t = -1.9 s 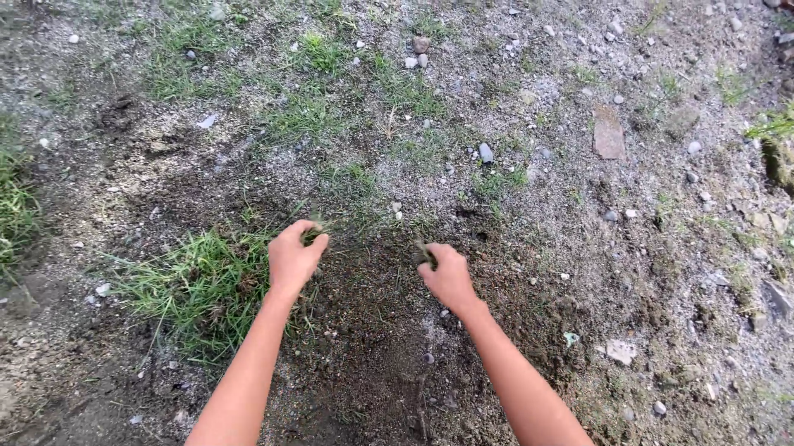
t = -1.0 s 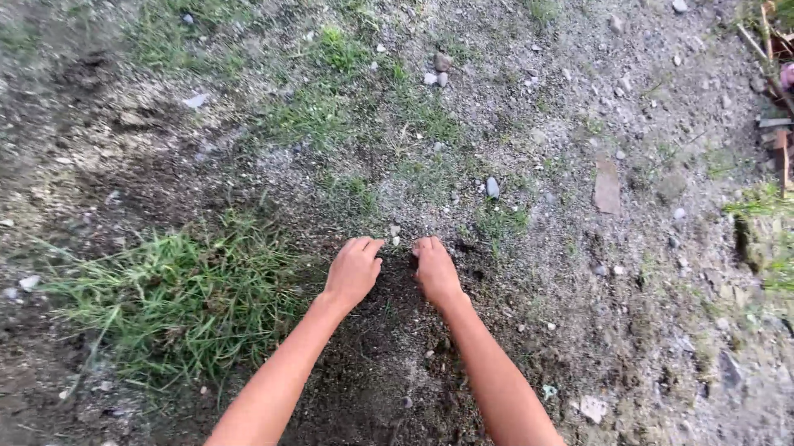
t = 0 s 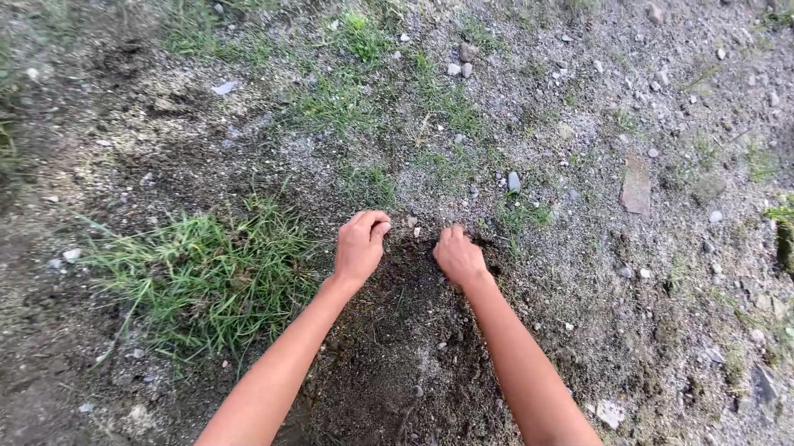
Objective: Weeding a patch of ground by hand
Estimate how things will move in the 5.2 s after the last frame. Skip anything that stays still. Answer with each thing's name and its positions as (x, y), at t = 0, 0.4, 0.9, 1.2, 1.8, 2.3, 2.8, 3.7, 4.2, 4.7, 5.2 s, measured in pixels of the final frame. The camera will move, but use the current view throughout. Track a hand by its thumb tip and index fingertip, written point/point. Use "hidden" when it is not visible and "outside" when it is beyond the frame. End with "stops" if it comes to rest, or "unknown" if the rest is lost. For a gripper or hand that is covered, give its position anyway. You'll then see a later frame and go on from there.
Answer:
small grass tuft with soil: (527, 219) (527, 219) (527, 219) (527, 219) (527, 219) (527, 219) (538, 249) (533, 224) (534, 243) (531, 219) (557, 217)
left hand: (388, 224)/(388, 224) (327, 244)/(333, 249) (448, 178)/(453, 186) (481, 215)/(482, 221) (489, 258)/(487, 266) (500, 291)/(495, 277) (488, 288)/(487, 285) (498, 277)/(521, 249) stops
right hand: (437, 247)/(446, 242) (410, 261)/(416, 257) (498, 179)/(491, 183) (557, 178)/(552, 179) (508, 259)/(506, 253) (509, 260)/(513, 261) (559, 247)/(555, 253) (545, 239)/(527, 228) (543, 253)/(542, 251) (546, 223)/(543, 210) (576, 232)/(571, 229)

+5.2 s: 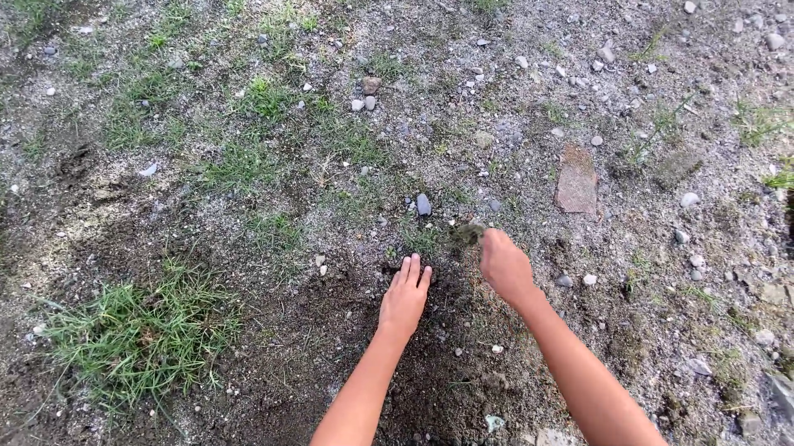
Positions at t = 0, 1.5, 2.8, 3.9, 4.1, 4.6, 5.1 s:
small grass tuft with soil: (468, 234) (462, 238) (460, 283) stops
right hand: (487, 248)/(484, 244) (469, 239)/(463, 230) (468, 286)/(460, 270) (533, 260)/(533, 259) (520, 261)/(522, 248) (515, 263)/(522, 260) (475, 341)/(474, 319)

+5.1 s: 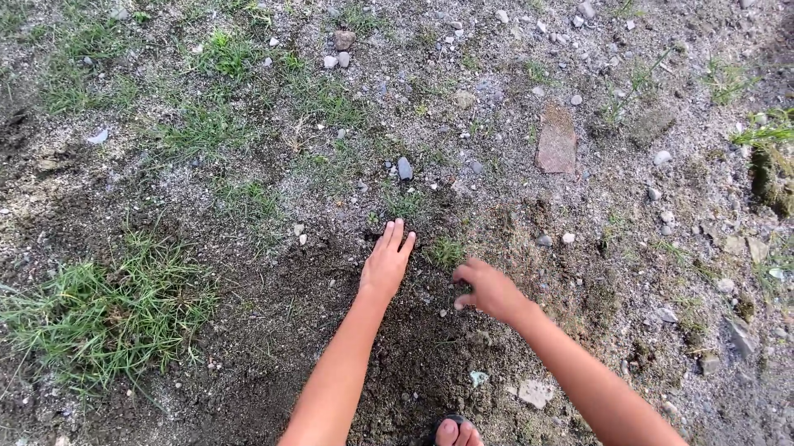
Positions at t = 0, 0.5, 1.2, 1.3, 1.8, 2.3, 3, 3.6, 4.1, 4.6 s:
small green grass clump: (403, 203) (403, 203) (403, 203) (403, 203) (403, 203) (403, 203) (397, 204) (374, 218) (387, 192) (429, 175)
left hand: (395, 263)/(413, 236) (393, 269)/(412, 237) (393, 268)/(412, 237) (393, 268)/(412, 236) (393, 268)/(413, 238) (388, 249)/(383, 217) (384, 264)/(378, 235) (384, 267)/(378, 242) stops
right hand: (458, 305)/(456, 284) (478, 288)/(470, 285) (470, 287)/(469, 281) (470, 285)/(469, 279) (475, 287)/(477, 285) (460, 279)/(466, 277) (401, 204)/(402, 209) (378, 219)/(375, 220) (384, 203)/(387, 196) (424, 182)/(427, 179)

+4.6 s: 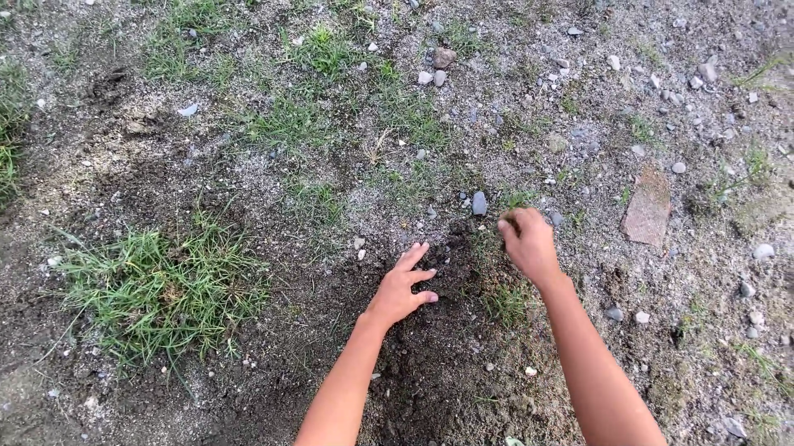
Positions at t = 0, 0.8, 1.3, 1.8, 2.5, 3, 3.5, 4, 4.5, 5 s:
small grass tuft with soil: (506, 302) (506, 302) (506, 302) (506, 302) (506, 302) (499, 301) (493, 299) (486, 298) (467, 279) (324, 244)
small green grass clump: (509, 221) (466, 236) (463, 238) (493, 251) (511, 260) (513, 278) (478, 275) (483, 292) (467, 276) (326, 244)
left hand: (439, 303)/(437, 275) (438, 308)/(436, 275) (467, 307)/(461, 290) (473, 311)/(468, 295) (463, 300)/(472, 277) (446, 292)/(462, 265) (440, 290)/(455, 270) (453, 295)/(468, 291) (298, 139)/(307, 142) (184, 173)/(199, 158)
right hand: (499, 223)/(502, 221) (484, 243)/(493, 237) (469, 248)/(483, 251) (501, 252)/(508, 256) (504, 272)/(503, 264) (500, 291)/(501, 272) (485, 274)/(489, 273) (498, 317)/(494, 295) (470, 296)/(466, 271) (314, 279)/(318, 256)

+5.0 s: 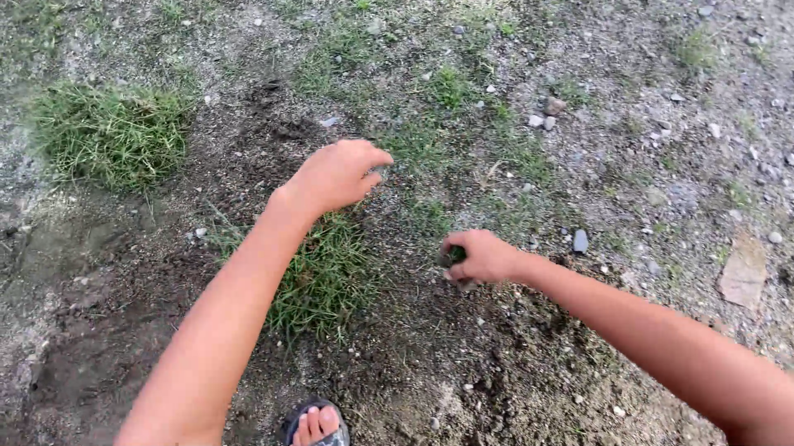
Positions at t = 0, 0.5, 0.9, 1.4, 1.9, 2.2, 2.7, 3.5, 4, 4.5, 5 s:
short grass tuft with roots: (428, 219) (428, 219) (428, 219) (428, 219) (437, 254) (430, 258) (436, 226) (453, 241) (443, 248) (424, 213) (434, 222)
left hand: (374, 176)/(382, 166) (405, 239)/(416, 236) (408, 256)/(419, 234) (399, 259)/(409, 241) (375, 256)/(385, 236) (370, 258)/(384, 245) (389, 284)/(395, 283) (371, 277)/(378, 272) (347, 263)/(349, 268) (378, 262)/(389, 237) (374, 270)/(381, 230)
right hand: (445, 285)/(444, 265) (445, 268)/(435, 250) (442, 257)/(440, 244) (436, 260)/(446, 267) (443, 269)/(448, 267) (434, 271)/(440, 266) (443, 244)/(439, 222) (454, 250)/(457, 259) (438, 257)/(438, 261) (424, 237)/(413, 219) (436, 216)/(441, 214)

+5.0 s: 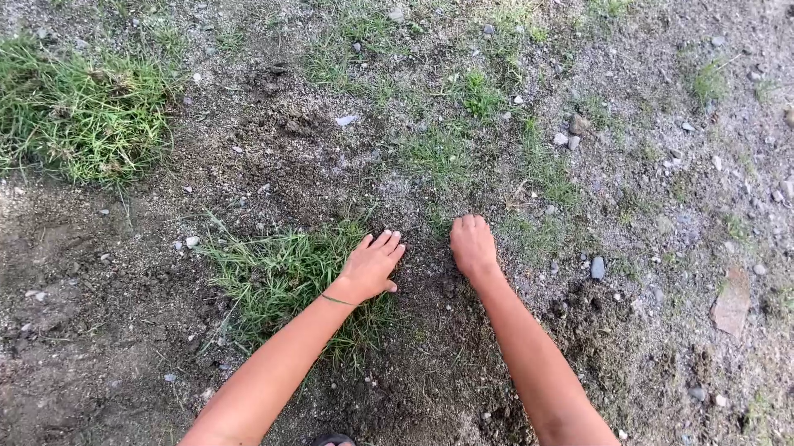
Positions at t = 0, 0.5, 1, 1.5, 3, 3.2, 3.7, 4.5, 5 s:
short grass tuft with roots: (457, 240) (466, 249) (477, 258) (416, 257) hidden hidden hidden hidden hidden
left hand: (396, 291)/(403, 247) (395, 291)/(404, 247) (391, 293)/(399, 254) (419, 266)/(421, 256) (389, 291)/(399, 245) (390, 292)/(399, 246) (397, 240)/(397, 205) (394, 268)/(401, 230) (398, 263)/(401, 227)
right hand: (456, 231)/(461, 229) (473, 253)/(475, 251) (477, 262)/(474, 262) (427, 261)/(425, 260) (426, 237)/(437, 238) (429, 244)/(436, 251) (418, 246)/(407, 234) (423, 212)/(432, 218) (436, 216)/(437, 226)

